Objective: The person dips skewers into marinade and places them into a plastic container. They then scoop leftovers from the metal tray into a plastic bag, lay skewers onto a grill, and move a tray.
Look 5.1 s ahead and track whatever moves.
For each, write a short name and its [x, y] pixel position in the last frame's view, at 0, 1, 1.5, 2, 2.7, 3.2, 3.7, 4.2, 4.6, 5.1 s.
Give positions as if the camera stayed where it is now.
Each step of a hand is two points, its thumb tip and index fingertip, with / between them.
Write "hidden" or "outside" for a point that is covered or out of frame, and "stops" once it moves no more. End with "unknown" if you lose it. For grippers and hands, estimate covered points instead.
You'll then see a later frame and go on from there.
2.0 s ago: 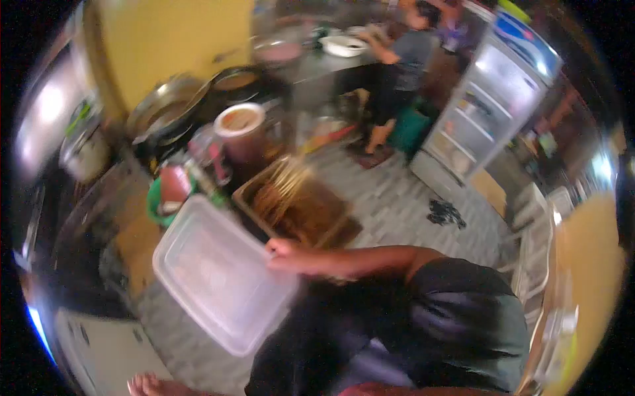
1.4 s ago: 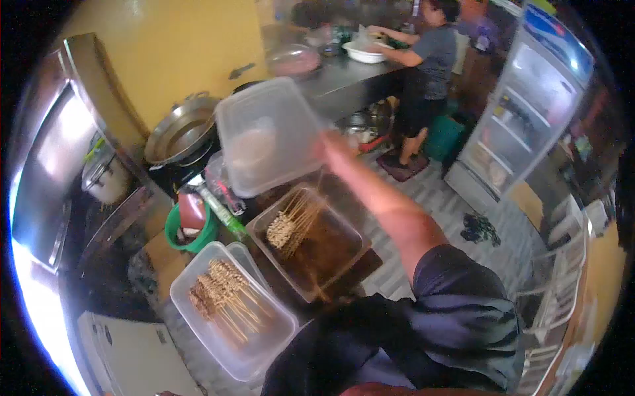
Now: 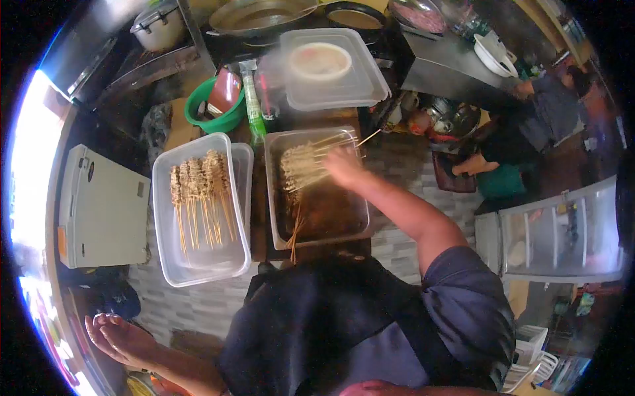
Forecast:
bare bamboo skewer: hidden [308, 158] [324, 116] [338, 82] stops
large bunch of meat skewers: [312, 164] [312, 164] [312, 164] [312, 164] [312, 163] [314, 158] [196, 177] [191, 198] [197, 190] [201, 192]

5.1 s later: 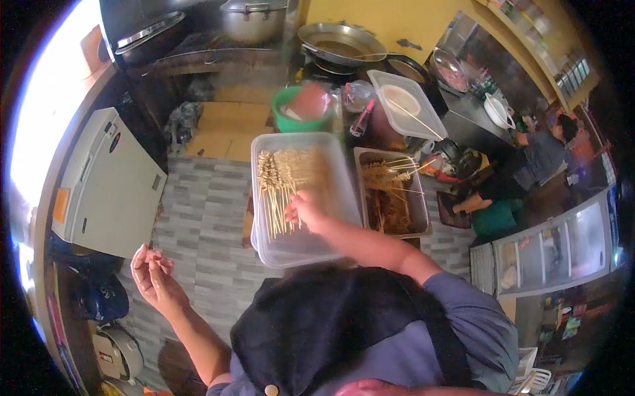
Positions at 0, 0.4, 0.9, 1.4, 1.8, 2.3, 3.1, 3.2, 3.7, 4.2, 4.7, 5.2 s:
small bunch of meat skewers: hidden hidden hidden hidden hidden hidden [371, 189] [366, 189] [385, 185] [393, 172] [308, 184] [312, 182]
left hand: [150, 261]/[142, 247] [151, 260]/[143, 246] [152, 264]/[143, 250] [154, 270]/[145, 255] [166, 257]/[155, 243] [199, 218]/[188, 200] [242, 201]/[231, 186] [242, 195]/[230, 180] [230, 212]/[220, 193] [193, 240]/[183, 222] [179, 251]/[171, 234] [173, 260]/[165, 244]
right hand: [293, 195]/[290, 198] [291, 196]/[290, 199] [291, 196]/[295, 195] [258, 201]/[261, 206] [279, 203]/[281, 209] [389, 180]/[386, 178] [396, 189]/[396, 191] [388, 188]/[390, 187] [410, 185]/[408, 185] [424, 188]/[422, 191] [312, 205]/[314, 210] [318, 194]/[325, 195]

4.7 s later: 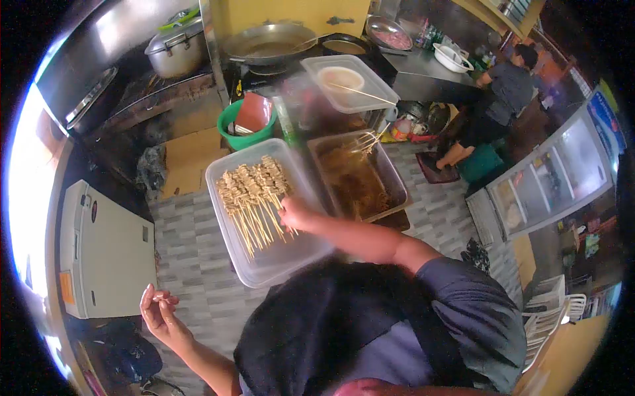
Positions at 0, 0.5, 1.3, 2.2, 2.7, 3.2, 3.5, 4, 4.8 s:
small bunch of meat skewers: hidden hidden [356, 150] [346, 153] [350, 139] [285, 166] [282, 177] [283, 188] [288, 187]
left hand: [161, 300]/[150, 287] [159, 310]/[149, 297] [176, 297]/[165, 282] [197, 277]/[180, 265] [183, 288]/[166, 274] [171, 271]/[160, 256] [163, 287]/[152, 272] [162, 305]/[150, 290] [175, 290]/[163, 274]
right hand: [279, 213]/[284, 217] [280, 202]/[288, 201] [275, 211]/[283, 210] [359, 148]/[357, 147] [375, 142]/[373, 139] [302, 191]/[301, 188] [293, 196]/[293, 193] [295, 195]/[294, 192] [375, 164]/[372, 162]

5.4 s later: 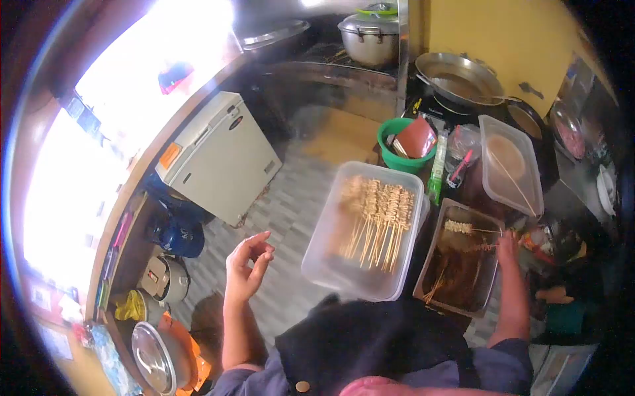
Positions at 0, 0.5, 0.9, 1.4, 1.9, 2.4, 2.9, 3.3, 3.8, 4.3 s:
small bunch of meat skewers: [485, 247] [469, 234] [472, 232] [475, 240] [473, 240] [391, 215] [398, 216] [399, 215] [394, 216] [394, 222]
left hand: [269, 252]/[266, 235] [276, 245]/[274, 226] [269, 258]/[266, 240] [256, 255]/[253, 239] [258, 236]/[259, 220] [243, 230]/[243, 215] [222, 236]/[223, 222] stops
right hand: [501, 242]/[502, 242] [484, 229]/[484, 227] [487, 229]/[486, 227] [488, 252]/[488, 252] [469, 278]/[469, 269] [378, 234]/[377, 227] [386, 233]/[387, 228] [389, 232]/[390, 227] [371, 235]/[377, 231] [367, 231]/[374, 231]

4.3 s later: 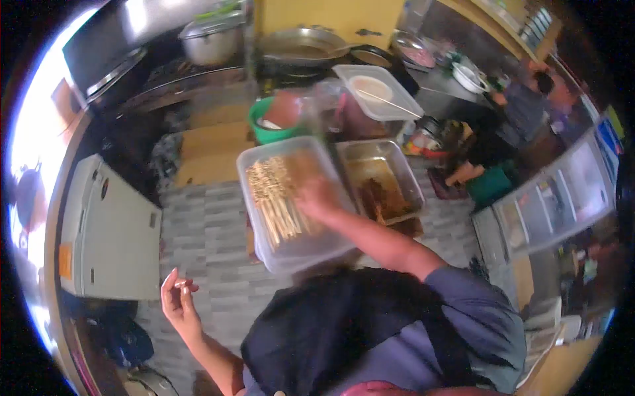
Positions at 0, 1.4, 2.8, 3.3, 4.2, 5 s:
left hand: [185, 286]/[175, 271] [378, 200]/[373, 186] [352, 213]/[347, 198] [413, 190]/[419, 177] [423, 205]/[421, 203] [395, 189]/[394, 184]
right hand: [298, 199]/[304, 196] [399, 212]/[397, 210] [376, 214]/[383, 216] [413, 203]/[414, 204] [438, 223]/[435, 227] [426, 190]/[425, 194]

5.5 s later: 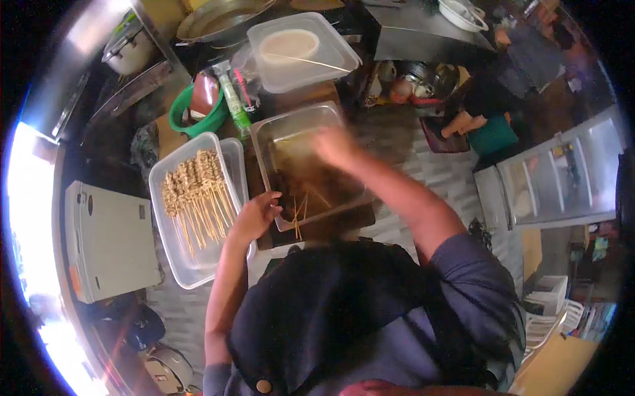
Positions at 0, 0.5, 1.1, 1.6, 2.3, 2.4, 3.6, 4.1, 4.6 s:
thin bamboo skewer: [303, 158] [305, 180] [333, 212] [325, 150] [315, 151] [303, 112] [282, 70] stops
thin bamboo skewer: hidden hidden hidden hidden [302, 206] [302, 206] [318, 177] [347, 208] [387, 171]
left hand: [278, 211]/[278, 196] [299, 174]/[307, 176] [306, 149]/[312, 157] [330, 193]/[332, 182] [288, 223]/[284, 205] [288, 221]/[285, 205] [314, 176]/[325, 177] [335, 168]/[341, 172] [332, 189]/[331, 185]
right hand: [314, 148]/[314, 145] [327, 202]/[322, 196] [365, 240]/[362, 236] [349, 167]/[347, 171] [332, 153]/[335, 154] [345, 121]/[347, 125] [335, 202]/[333, 207] [356, 231]/[355, 231] [404, 212]/[400, 218]

